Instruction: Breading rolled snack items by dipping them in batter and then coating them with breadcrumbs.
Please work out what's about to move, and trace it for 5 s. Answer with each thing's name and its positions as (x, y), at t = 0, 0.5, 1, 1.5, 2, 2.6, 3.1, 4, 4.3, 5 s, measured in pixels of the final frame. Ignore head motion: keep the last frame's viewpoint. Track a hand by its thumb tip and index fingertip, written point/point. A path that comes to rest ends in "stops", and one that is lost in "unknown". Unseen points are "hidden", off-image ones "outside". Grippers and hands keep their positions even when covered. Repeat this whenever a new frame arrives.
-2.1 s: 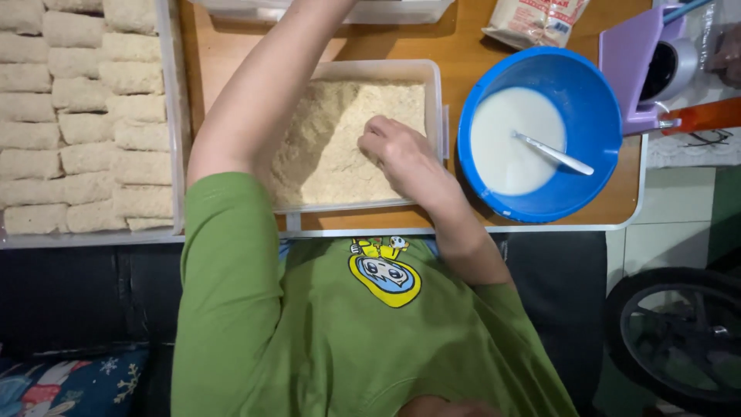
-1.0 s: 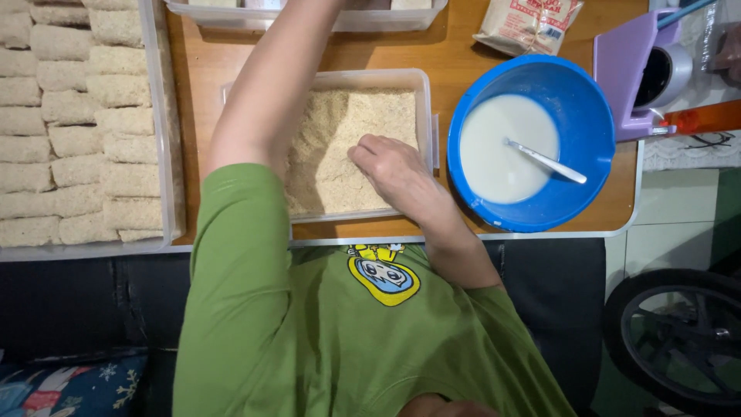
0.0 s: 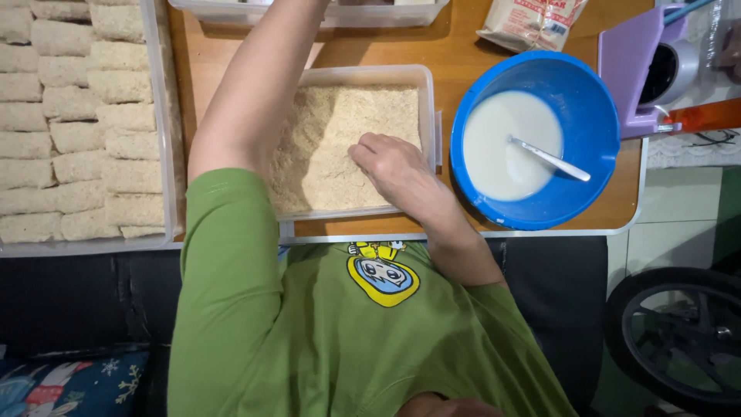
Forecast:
pale rolled snack: hidden hidden hidden (400, 77) (382, 103) (361, 115) (480, 120) (518, 123) stops
metal fork: (550, 160) (550, 160) (550, 160) (550, 160) (550, 160) (550, 160) (547, 155) (559, 176) (536, 184) (549, 149)
right hand: (361, 165)/(356, 156) (363, 167)/(363, 162) (415, 112)/(415, 99) (408, 99)/(416, 71) (395, 118)/(399, 90) (398, 173)/(384, 155) (553, 163)/(554, 154) (585, 186)/(572, 180) (566, 184)/(552, 178) (576, 170)/(567, 164)

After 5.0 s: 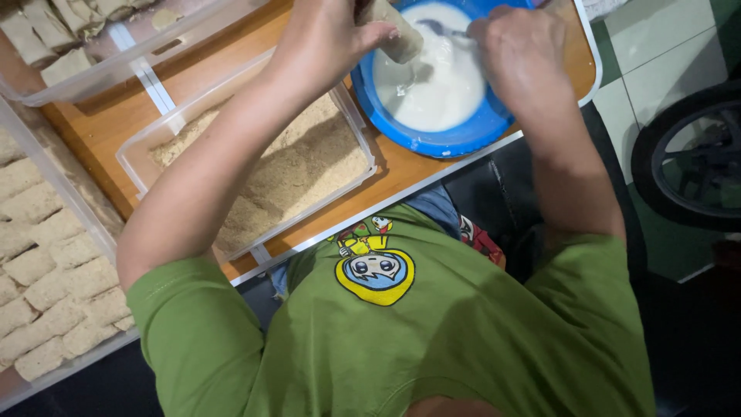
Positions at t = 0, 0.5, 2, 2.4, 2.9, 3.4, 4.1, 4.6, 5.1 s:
pale rolled snack: (391, 31) (397, 34) (420, 62) (392, 53) (408, 49) (408, 49) (408, 49) hidden hidden
metal fork: (461, 34) (477, 72) (492, 33) (444, 79) (472, 34) (471, 33) (474, 32) (459, 61) (461, 73)
left hand: (391, 28)/(370, 9) (397, 32)/(379, 6) (413, 36)/(422, 21) (392, 105)/(411, 75) (394, 179)/(406, 114) (397, 165)/(421, 114) (394, 176)/(420, 110) unknown
right hand: (506, 39)/(495, 38) (519, 62)/(515, 65) (521, 44)/(526, 48) (473, 89)/(472, 89) (511, 52)/(504, 47) (507, 45)/(504, 45) (509, 42)/(508, 43) (488, 66)/(487, 61) (487, 75)/(493, 78)

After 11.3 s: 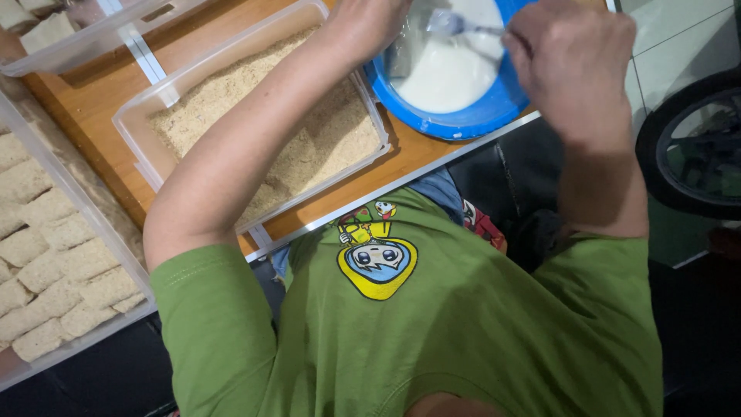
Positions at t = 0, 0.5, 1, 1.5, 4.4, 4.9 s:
pale rolled snack: hidden hidden (403, 75) (408, 86) (461, 20) (467, 21)
metal fork: (479, 30) (473, 50) (452, 69) (456, 86) (461, 51) (461, 51)
right hand: (511, 37)/(524, 41) (490, 48)/(494, 44) (469, 72)/(478, 72) (472, 91)/(483, 91) (456, 45)/(466, 29) (467, 37)/(471, 28)

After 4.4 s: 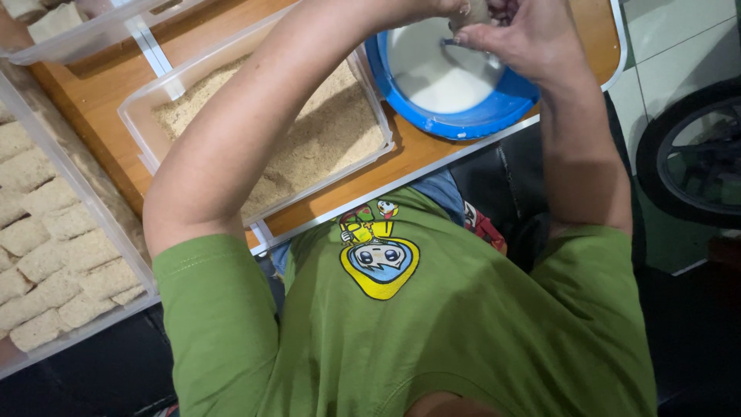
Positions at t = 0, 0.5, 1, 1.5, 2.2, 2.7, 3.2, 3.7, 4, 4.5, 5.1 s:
pale rolled snack: (469, 14) (475, 15) (463, 10) (281, 85) (220, 149) (220, 149) (220, 149) (220, 149) (220, 149) (220, 149) hidden
right hand: (462, 40)/(472, 24) (473, 32)/(478, 23) (478, 34)/outside (335, 90)/(332, 44) (330, 139)/(312, 83) (326, 110)/(308, 93) (260, 119)/(252, 110) (266, 74)/(223, 74) (318, 117)/(295, 89) (312, 115)/(295, 94) (275, 106)/(253, 87)

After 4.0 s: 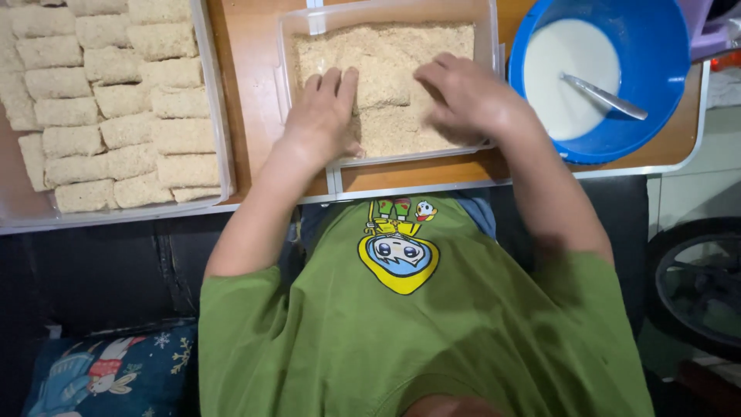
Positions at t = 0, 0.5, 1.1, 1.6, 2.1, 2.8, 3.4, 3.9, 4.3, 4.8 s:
left hand: (357, 157)/(356, 70) (335, 105)/(339, 82) (353, 94)/(356, 69) (358, 140)/(354, 81) (343, 95)/(347, 59) (365, 148)/(348, 84) (354, 105)/(357, 68) (363, 113)/(362, 70) (361, 111)/(368, 63) (360, 112)/(350, 44)
right hand: (425, 112)/(417, 80) (424, 108)/(418, 84) (398, 86)/(394, 61) (409, 148)/(392, 117) (386, 75)/(375, 59) (424, 130)/(428, 101) (409, 66)/(405, 56) (411, 104)/(402, 79) (393, 120)/(385, 72) (369, 151)/(372, 74)

